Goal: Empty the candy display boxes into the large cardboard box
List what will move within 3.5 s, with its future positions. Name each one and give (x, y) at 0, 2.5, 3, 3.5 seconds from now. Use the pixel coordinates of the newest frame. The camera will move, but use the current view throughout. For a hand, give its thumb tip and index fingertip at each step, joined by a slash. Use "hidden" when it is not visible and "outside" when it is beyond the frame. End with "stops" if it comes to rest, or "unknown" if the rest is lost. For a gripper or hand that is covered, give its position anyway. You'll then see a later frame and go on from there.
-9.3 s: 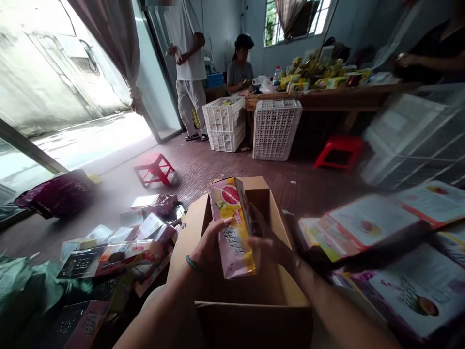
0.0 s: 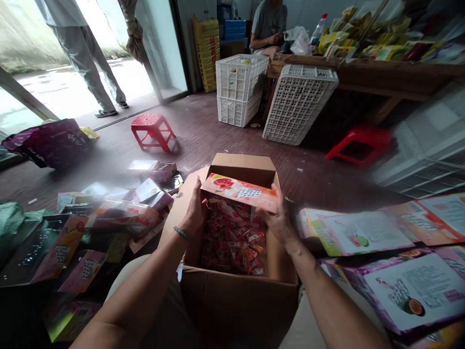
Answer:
orange and pink candy box: (240, 192) hidden (104, 137) (104, 137)
green and pink candy box: (349, 233) (343, 228) (242, 208) (232, 224)
left hand: (200, 177)/(216, 182) (173, 184)/(189, 187) (229, 194)/(238, 201) (230, 212)/(230, 202)
right hand: (263, 203)/(277, 182) (327, 212)/(362, 222) (263, 226)/(267, 193) (245, 214)/(246, 200)

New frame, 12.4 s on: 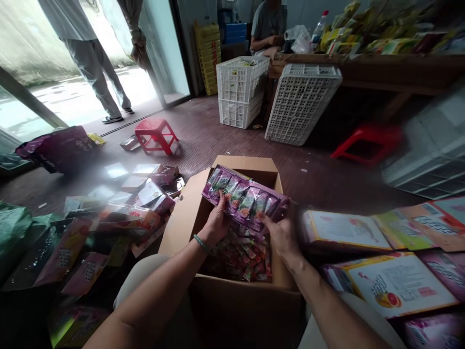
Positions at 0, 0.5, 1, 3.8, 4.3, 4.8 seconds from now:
pink and yellow candy box: hidden hidden hidden outside (359, 288) (237, 221)
left hand: (224, 190)/(232, 193) (205, 180)/(219, 179) (199, 182)/(210, 181) (196, 193)/(208, 194) (226, 203)/(231, 202) (234, 214)/(237, 190)

